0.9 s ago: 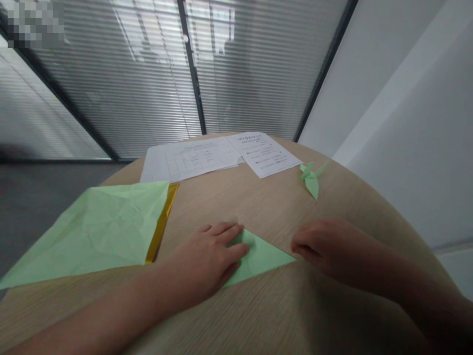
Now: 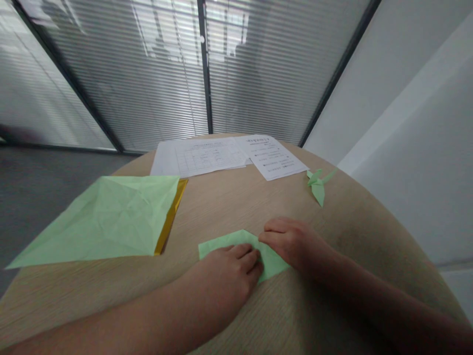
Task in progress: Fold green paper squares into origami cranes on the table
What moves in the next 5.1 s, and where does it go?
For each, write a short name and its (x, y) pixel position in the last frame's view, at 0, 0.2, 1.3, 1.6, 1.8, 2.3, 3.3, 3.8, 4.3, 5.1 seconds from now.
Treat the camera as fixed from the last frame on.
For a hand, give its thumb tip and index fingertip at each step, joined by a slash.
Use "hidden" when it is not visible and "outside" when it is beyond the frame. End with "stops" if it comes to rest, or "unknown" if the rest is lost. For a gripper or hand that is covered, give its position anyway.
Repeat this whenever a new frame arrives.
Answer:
small folded green origami paper: (250, 256) (250, 255) (250, 254) (252, 261) (245, 263) (245, 267) (257, 246) (256, 250) (251, 254) (248, 258)
left hand: (253, 278)/(267, 273) (253, 277)/(269, 271) (254, 275)/(265, 274) (253, 255)/(253, 249) (248, 250)/(255, 223) (246, 246)/(257, 237) (239, 239)/(246, 238) (243, 253)/(254, 251) (240, 241)/(248, 233) (242, 241)/(251, 225)
right hand: (267, 241)/(266, 247) (266, 240)/(257, 242) (314, 249)/(306, 259) (277, 243)/(282, 241) (272, 257)/(277, 244) (274, 262)/(282, 257) (277, 228)/(268, 224) (276, 236)/(282, 230) (285, 249)/(275, 248) (273, 266)/(260, 263)

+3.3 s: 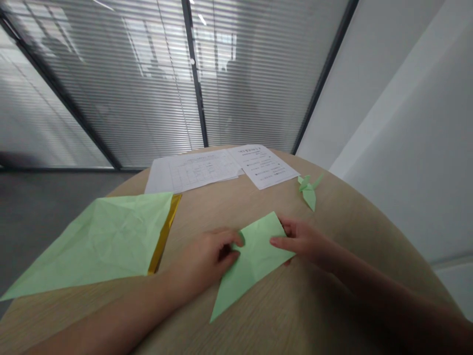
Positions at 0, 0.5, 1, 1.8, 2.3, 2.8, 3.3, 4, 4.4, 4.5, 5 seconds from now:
small folded green origami paper: (251, 258) (252, 262) (247, 267) (243, 271) (248, 271) (252, 269) (253, 268) (263, 271) stops
left hand: (233, 252)/(241, 251) (238, 266)/(249, 263) (236, 254)/(244, 245) (238, 254)/(246, 237) (240, 261)/(249, 252) (248, 271)/(249, 253) (247, 269)/(248, 257) (256, 289)/(267, 288) (258, 287)/(267, 293) (257, 287)/(267, 294) (257, 287)/(265, 290)
right hand: (269, 238)/(263, 234) (271, 246)/(276, 240) (280, 259)/(270, 259) (269, 278)/(255, 276) (268, 264)/(259, 262) (267, 263)/(258, 256) (269, 250)/(263, 255) (268, 246)/(265, 253) (267, 247)/(270, 259) (264, 245)/(268, 257) (262, 244)/(259, 252)

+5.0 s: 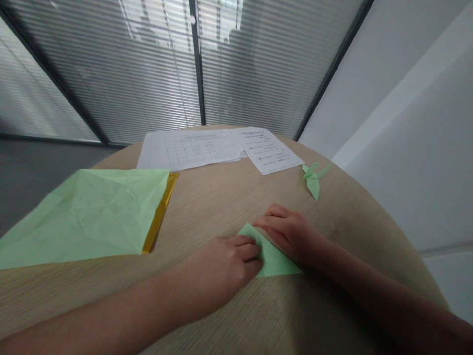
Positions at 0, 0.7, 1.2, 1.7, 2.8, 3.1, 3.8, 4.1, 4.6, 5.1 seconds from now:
small folded green origami paper: (263, 255) (262, 254) (263, 255) (262, 255) (261, 254) (259, 252) (244, 248) (244, 249) (240, 234) (257, 249)
left hand: (257, 270)/(264, 272) (253, 265)/(265, 267) (247, 264)/(264, 268) (246, 265)/(264, 269) (244, 264)/(261, 268) (246, 265)/(259, 262) (243, 231)/(237, 220) (243, 232)/(238, 215) (238, 221)/(232, 216) (241, 230)/(234, 196)
right hand: (263, 229)/(258, 236) (285, 252)/(284, 265) (318, 273)/(322, 290) (300, 243)/(292, 251) (323, 283)/(322, 299) (298, 244)/(300, 252) (272, 258)/(276, 248) (275, 259)/(278, 246) (279, 259)/(271, 223) (261, 266)/(254, 248)

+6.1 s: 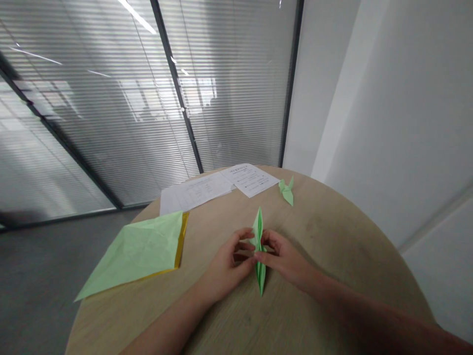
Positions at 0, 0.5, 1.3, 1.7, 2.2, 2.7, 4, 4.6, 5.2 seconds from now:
small folded green origami paper: (259, 248) (257, 250) (270, 241) (263, 245) (249, 252) (253, 248) (254, 258) (251, 249) (254, 234)
left hand: (257, 260)/(255, 236) (249, 261)/(257, 231) (249, 258)/(263, 228) (247, 252)/(257, 228) (236, 248)/(247, 229) (241, 243)/(247, 225) (246, 242)/(251, 240) (246, 241)/(251, 236) (232, 229)/(250, 231)
right hand: (254, 257)/(257, 247) (255, 254)/(256, 242) (258, 247)/(260, 219) (257, 248)/(256, 222) (257, 257)/(254, 225) (269, 252)/(255, 230) (268, 246)/(274, 210) (262, 243)/(260, 242) (275, 251)/(262, 257)

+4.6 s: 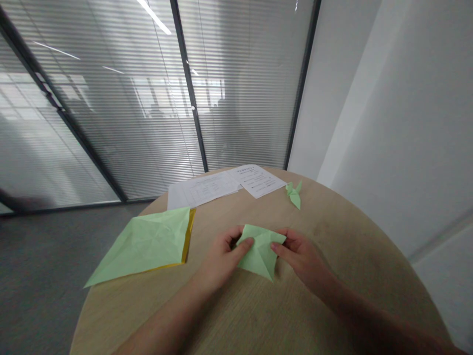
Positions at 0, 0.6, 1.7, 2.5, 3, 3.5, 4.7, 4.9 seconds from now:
small folded green origami paper: (259, 248) (265, 233) (268, 254) (266, 263) (268, 257) (258, 259) (251, 262) (250, 261)
left hand: (256, 240)/(260, 235) (243, 226)/(260, 230) (264, 260)/(271, 247) (258, 245)/(257, 257) (258, 243)/(255, 255) (247, 242)/(249, 229) (236, 267)/(238, 258) (235, 268)/(234, 265)
right hand: (271, 243)/(269, 242) (285, 252)/(272, 257) (272, 263)/(265, 262) (270, 246)/(267, 248) (275, 234)/(275, 244) (272, 246)/(265, 235) (259, 255)/(253, 235) (259, 255)/(253, 234)

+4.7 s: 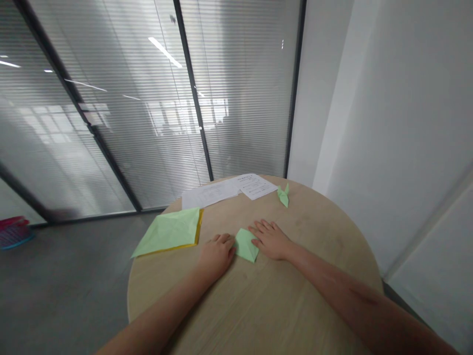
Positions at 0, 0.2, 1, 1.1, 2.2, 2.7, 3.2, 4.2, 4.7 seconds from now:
left hand: (234, 248)/(236, 244) (234, 249)/(233, 248) (232, 233)/(226, 241) (234, 226)/(230, 234) (215, 227)/(217, 225) (224, 227)/(230, 228) (223, 224)/(229, 227) (241, 238)/(237, 235) (241, 233)/(241, 232)
right hand: (252, 240)/(249, 227) (252, 240)/(249, 227) (255, 235)/(250, 226) (269, 230)/(261, 227) (274, 233)/(270, 235) (274, 230)/(266, 228) (271, 230)/(265, 232) (259, 247)/(258, 233) (262, 248)/(257, 235)

